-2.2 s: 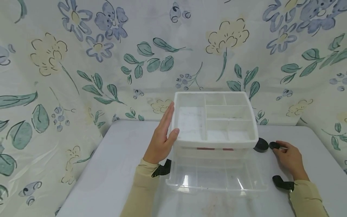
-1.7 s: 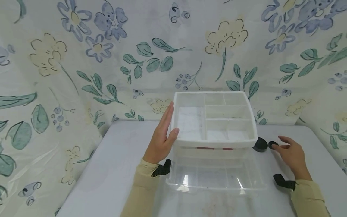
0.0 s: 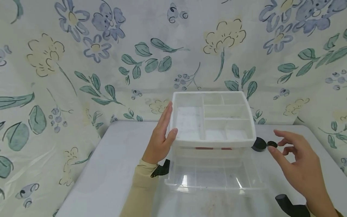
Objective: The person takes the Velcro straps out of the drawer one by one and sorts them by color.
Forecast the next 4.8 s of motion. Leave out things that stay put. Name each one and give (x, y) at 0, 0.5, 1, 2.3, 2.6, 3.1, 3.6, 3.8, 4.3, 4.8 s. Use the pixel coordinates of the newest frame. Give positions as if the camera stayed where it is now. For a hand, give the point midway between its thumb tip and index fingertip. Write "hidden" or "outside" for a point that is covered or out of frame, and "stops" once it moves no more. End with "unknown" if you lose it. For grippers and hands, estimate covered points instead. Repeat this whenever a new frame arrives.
clear plastic drawer: (214, 172) (214, 172) (214, 172) (214, 173) (214, 172) (213, 168) (212, 162) (212, 161) (212, 158) (211, 156)
right hand: (261, 139) (253, 156) (246, 176) (207, 195) (206, 193) (208, 185) (208, 176) (208, 172) (206, 166) (206, 164)

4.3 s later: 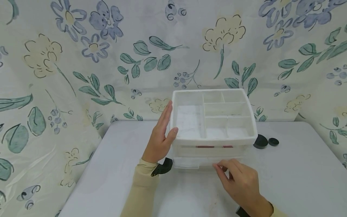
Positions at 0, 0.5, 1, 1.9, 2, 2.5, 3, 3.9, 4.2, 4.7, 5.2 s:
right hand: (207, 165) (207, 163) (206, 158) (206, 153) (207, 154) (207, 160) (208, 166) (199, 172) (199, 169) (199, 165) (200, 164)

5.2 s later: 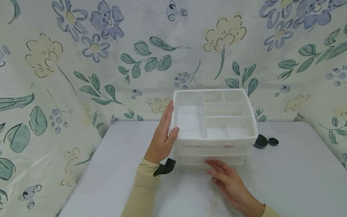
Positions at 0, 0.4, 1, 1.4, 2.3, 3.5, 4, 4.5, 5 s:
clear plastic drawer: (210, 160) (210, 161) (211, 162) (211, 164) (212, 166) (213, 170) stops
right hand: (201, 163) (201, 164) (202, 168) (202, 170) (203, 176) (204, 186) (204, 187) (199, 196) (200, 195)

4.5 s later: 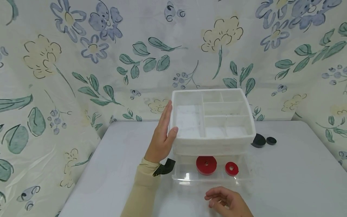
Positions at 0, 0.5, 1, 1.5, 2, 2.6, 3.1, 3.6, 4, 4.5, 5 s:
right hand: (198, 195) (199, 194) (205, 188) (215, 176) (221, 163) (221, 164) (219, 168) (220, 171) (221, 171) (219, 170) (217, 168)

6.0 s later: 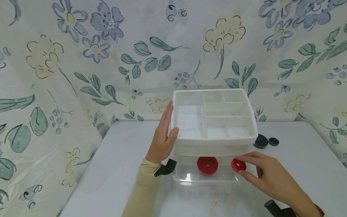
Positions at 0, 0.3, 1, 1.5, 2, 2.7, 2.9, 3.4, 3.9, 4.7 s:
small red Velcro roll: (239, 165) (243, 164) (255, 157) (259, 150) (261, 148) (260, 150) (260, 151) (260, 153) stops
right hand: (228, 164) (232, 163) (245, 157) (248, 152) (251, 149) (250, 151) (251, 152) (252, 154) (251, 154) (253, 149)

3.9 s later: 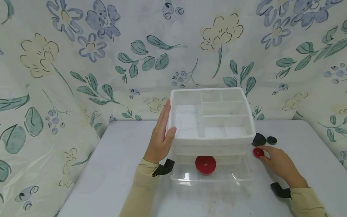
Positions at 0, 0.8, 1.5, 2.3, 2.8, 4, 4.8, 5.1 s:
right hand: (249, 153) (251, 148) (248, 148) (232, 160) (216, 165) (199, 166) (201, 170) (200, 170)

